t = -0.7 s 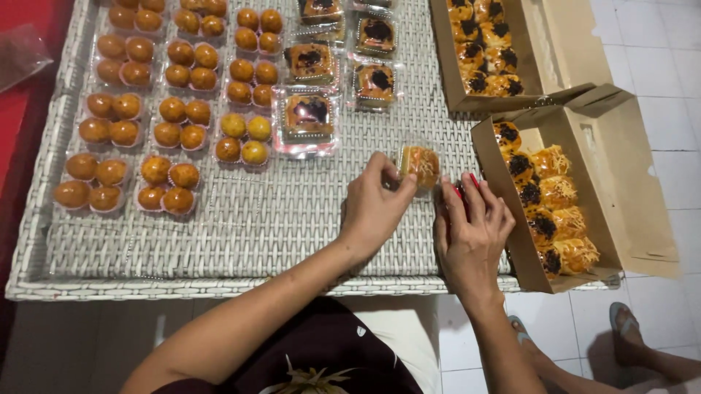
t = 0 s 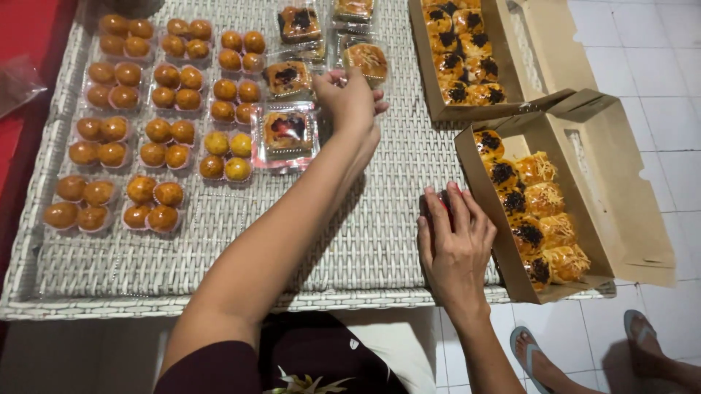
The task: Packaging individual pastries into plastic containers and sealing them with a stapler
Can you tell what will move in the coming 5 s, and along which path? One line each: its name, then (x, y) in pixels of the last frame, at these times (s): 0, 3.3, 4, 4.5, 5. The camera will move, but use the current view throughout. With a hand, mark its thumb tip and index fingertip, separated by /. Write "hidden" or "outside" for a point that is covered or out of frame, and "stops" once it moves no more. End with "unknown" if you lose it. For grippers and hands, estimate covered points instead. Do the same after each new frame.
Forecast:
packaged cheese pastry in clear container: (365, 61) (382, 61) stops
stack of clear plastic containers: hidden outside outside outside (454, 249)
left hand: (357, 78)/(345, 75) outside outside outside (227, 378)/(204, 339)
right hand: (423, 219)/(429, 190) (433, 217)/(436, 196) (195, 287)/(187, 261) (42, 305)/(65, 264) (475, 310)/(480, 291)

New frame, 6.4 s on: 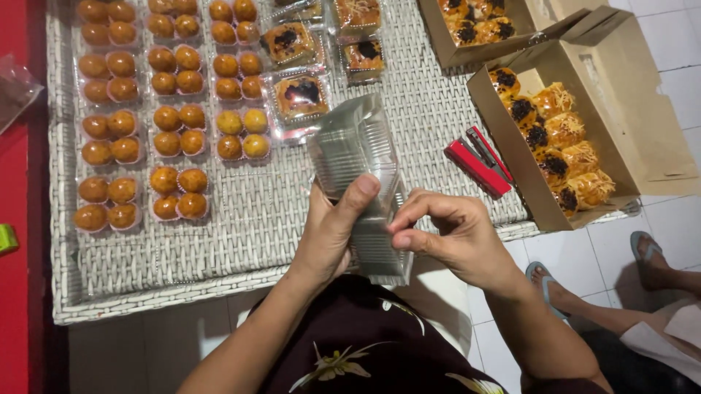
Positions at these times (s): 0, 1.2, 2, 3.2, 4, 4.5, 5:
stack of clear plastic containers: (364, 188) (341, 282) (329, 232) (333, 237) (318, 240) (330, 235) (331, 231)
clear plastic clamshell container: hidden hidden hidden (348, 219) (376, 158) (359, 149) (359, 149)
left hand: (372, 174)/(367, 157) (353, 343)/(342, 190) (359, 248)/(283, 146) (367, 250)/(312, 149) (336, 244)/(286, 161) (358, 240)/(305, 151) (356, 232)/(300, 150)
right hand: (389, 243)/(390, 231) (413, 331)/(429, 337) (372, 217)/(365, 203) (361, 219)/(361, 225) (415, 164)/(419, 161) (365, 212)/(360, 207) (364, 199)/(362, 206)

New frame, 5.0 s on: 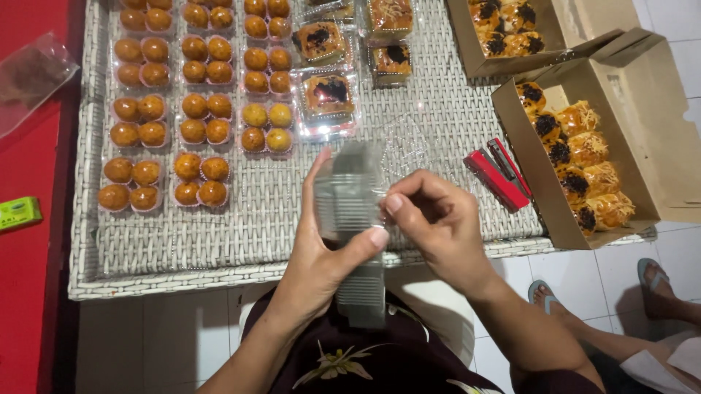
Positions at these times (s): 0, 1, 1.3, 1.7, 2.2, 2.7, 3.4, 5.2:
stack of clear plastic containers: (355, 230) (332, 229) (351, 236) (355, 238) (326, 231) (348, 237) (349, 238) hidden
clear plastic clamshell container: hidden hidden hidden (380, 227) (497, 140) (436, 155) hidden hidden
left hand: (382, 232)/(329, 147) (361, 244)/(290, 153) (387, 257)/(313, 155) (390, 256)/(326, 157) (346, 241)/(294, 159) (381, 253)/(314, 157) (375, 248)/(319, 156) (244, 300)/(186, 231)
right hand: (390, 200)/(387, 208) (478, 200)/(491, 183) (391, 236)/(385, 218) (383, 235)/(378, 228) (538, 195)/(518, 199) (400, 230)/(399, 203) (382, 217)/(377, 215) (477, 197)/(472, 199)

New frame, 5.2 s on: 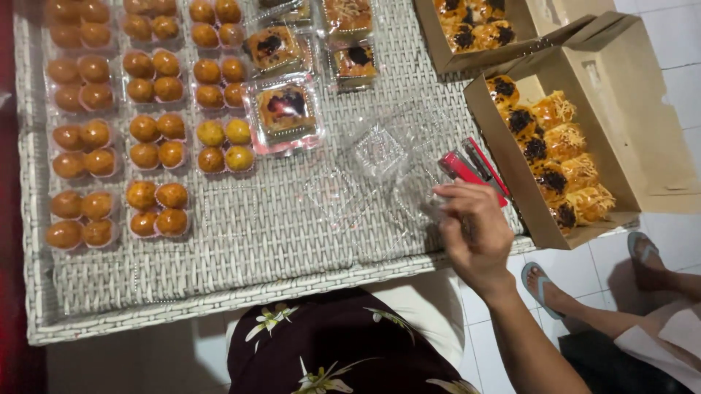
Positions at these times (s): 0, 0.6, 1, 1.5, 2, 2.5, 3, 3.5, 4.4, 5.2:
clear plastic clamshell container: (422, 202) (490, 191) (499, 187) (521, 178) (530, 180) (365, 247) (325, 219) (291, 232) (262, 231) (318, 235)
clear plastic clamshell container: (332, 195) (332, 195) (332, 195) (332, 195) (332, 195) (332, 195) (332, 195) (324, 202) (394, 193) hidden
clear plastic clamshell container: (379, 151) (379, 151) (398, 126) (397, 134) (402, 130) (381, 141) stops
left hand: (186, 359)/(102, 300) (371, 247)/(407, 210) (366, 189)/(443, 188) (361, 178)/(434, 158) (384, 165)/(406, 157) (291, 181)/(299, 165) (299, 244)/(292, 213) (270, 268)/(256, 221) (267, 263)/(229, 207) (316, 245)/(313, 223)
right hand: (447, 209)/(442, 211) (516, 217)/(523, 223) (525, 223)/(534, 230) (533, 228)/(555, 234) (545, 230)/(564, 236) (397, 273)/(400, 262) (355, 246)/(362, 222) (345, 213)/(344, 177) (417, 184)/(430, 163) (561, 139)/(554, 115)

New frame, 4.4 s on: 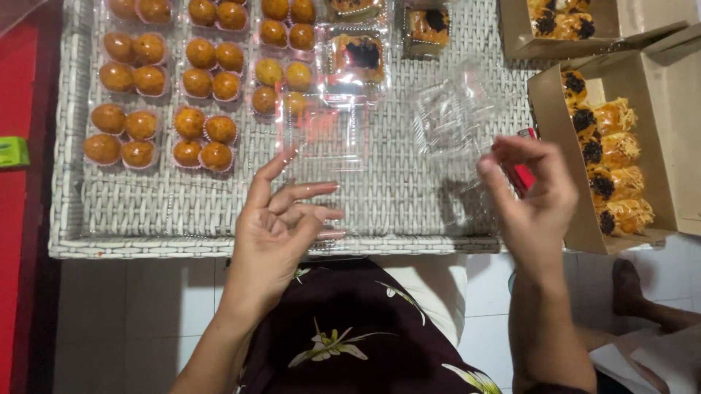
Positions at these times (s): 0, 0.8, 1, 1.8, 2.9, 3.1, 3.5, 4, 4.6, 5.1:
cheese-topped pastry: (614, 117) (614, 117) (614, 117) hidden (618, 118) (607, 114) (599, 117) (603, 120) (639, 98) (549, 122)
clear plastic clamshell container: (321, 181) (364, 198) (369, 190) (358, 210) (356, 210) (355, 209) (362, 209) (363, 206) (361, 210) (378, 198)
left hand: (322, 214)/(291, 149) (362, 208)/(359, 186) (365, 204)/(354, 178) (352, 203)/(348, 185) (348, 204)/(344, 186) (347, 203)/(344, 186) (354, 201)/(350, 185) (355, 198)/(352, 183) (349, 196)/(353, 182) (361, 176)/(375, 169)
right hand: (486, 160)/(504, 141) (626, 143)/(628, 117) (645, 122)/(628, 82) (581, 82)/(618, 114) (596, 102)/(641, 119) (599, 116)/(598, 114) (606, 139)/(577, 111) (600, 142)/(612, 115) (629, 118)/(633, 91) (562, 153)/(532, 111)

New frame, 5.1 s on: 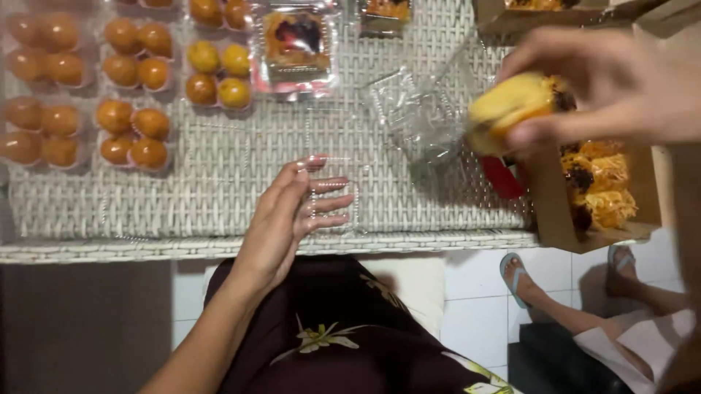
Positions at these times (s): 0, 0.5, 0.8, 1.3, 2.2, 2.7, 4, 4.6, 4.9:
cheese-topped pastry: (512, 112) (334, 208) (319, 198) (316, 211) (327, 224) (325, 230) (321, 184) (322, 161) (326, 161)
clear plastic clamshell container: (329, 197) (329, 213) (320, 207) (330, 212) (328, 219) (326, 235) (318, 194) (323, 165) (325, 165)
left hand: (306, 174)/(328, 164) (305, 179)/(325, 168) (299, 176)/(319, 172) (301, 178)/(325, 167) (289, 200)/(312, 180) (290, 215)/(313, 203) (273, 183)/(276, 147) (305, 199)/(313, 204) (311, 198)/(319, 200)
right hand: (525, 147)/(495, 98) (338, 236)/(322, 197) (316, 222)/(315, 189) (312, 248)/(311, 191) (341, 260)/(367, 197) (361, 243)/(375, 196) (340, 195)/(343, 173) (335, 182)/(348, 161) (351, 190)/(371, 147)

